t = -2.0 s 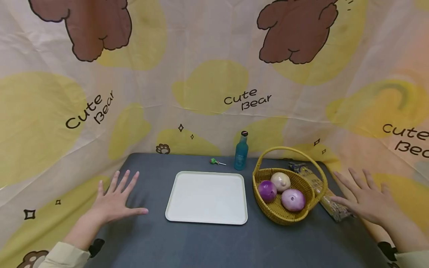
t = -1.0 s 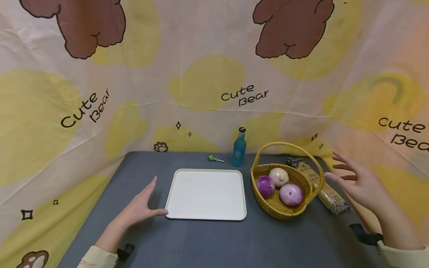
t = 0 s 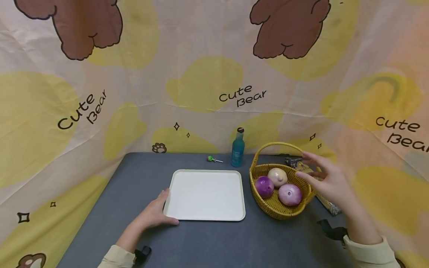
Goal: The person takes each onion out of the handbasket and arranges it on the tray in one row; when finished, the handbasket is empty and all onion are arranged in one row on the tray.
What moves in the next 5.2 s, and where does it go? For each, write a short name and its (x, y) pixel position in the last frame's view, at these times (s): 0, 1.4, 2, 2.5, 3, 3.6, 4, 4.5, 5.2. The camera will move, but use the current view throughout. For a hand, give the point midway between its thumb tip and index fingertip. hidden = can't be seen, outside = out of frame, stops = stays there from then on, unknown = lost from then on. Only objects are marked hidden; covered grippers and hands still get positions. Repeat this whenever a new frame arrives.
dark purple onion: (264, 187) (264, 187) (264, 187) (263, 186) (267, 182) (265, 176) (258, 174) (244, 173) (229, 174)
right hand: (297, 165) (267, 182) (263, 186) (259, 186) (263, 182) (261, 177) (254, 174) (240, 173) (224, 175)

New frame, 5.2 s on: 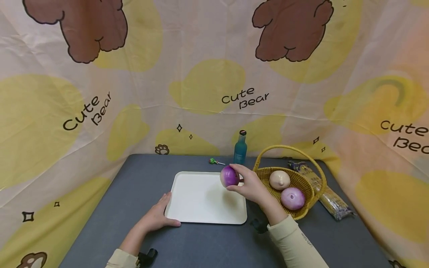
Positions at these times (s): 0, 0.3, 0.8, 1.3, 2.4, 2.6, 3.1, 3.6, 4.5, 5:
dark purple onion: (230, 176) (224, 178) (211, 179) (198, 183) (184, 190) stops
right hand: (225, 177) (219, 178) (207, 179) (194, 183) (179, 189) (179, 189) (185, 184) (196, 178) (225, 172) (247, 169)

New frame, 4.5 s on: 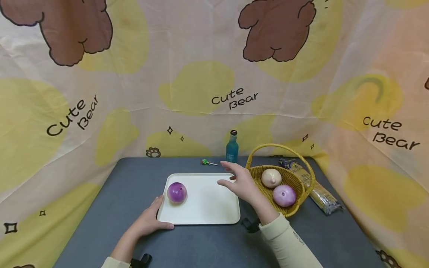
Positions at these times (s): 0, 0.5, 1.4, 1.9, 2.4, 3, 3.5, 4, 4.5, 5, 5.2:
white onion: (271, 178) (271, 178) (271, 178) (270, 177) (268, 178) (266, 175) (260, 175) (251, 177) (240, 177) (228, 179) (223, 180)
right hand: (216, 172) (238, 169) (260, 167) (266, 171) (265, 175) (265, 172) (261, 172) (251, 175) (238, 175) (226, 177) (221, 178)

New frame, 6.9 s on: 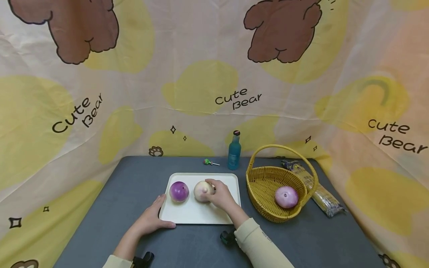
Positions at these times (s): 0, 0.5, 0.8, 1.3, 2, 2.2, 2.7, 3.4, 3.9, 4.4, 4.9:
light purple onion: (286, 197) (286, 197) (286, 197) (286, 197) (286, 197) (286, 197) (285, 196) (283, 194) (282, 193) (277, 186) (269, 182)
right hand: (200, 188) (202, 187) (205, 185) (215, 179) (237, 175) (247, 175) (264, 178) (277, 187) (276, 190) (273, 183) (264, 180)

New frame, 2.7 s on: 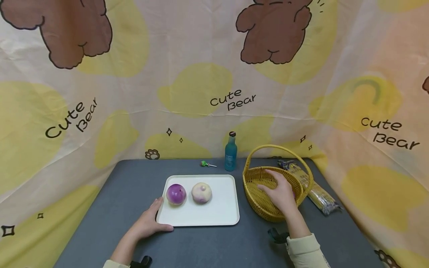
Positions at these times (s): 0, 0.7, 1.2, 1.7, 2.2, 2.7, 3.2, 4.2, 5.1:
light purple onion: (281, 195) (279, 194) (278, 193) (273, 186) (264, 182) (252, 181) (238, 184) (222, 192) (222, 192)
right hand: (260, 179) (274, 187) (272, 190) (270, 183) (260, 180) (248, 180) (233, 182) (217, 189) (218, 188)

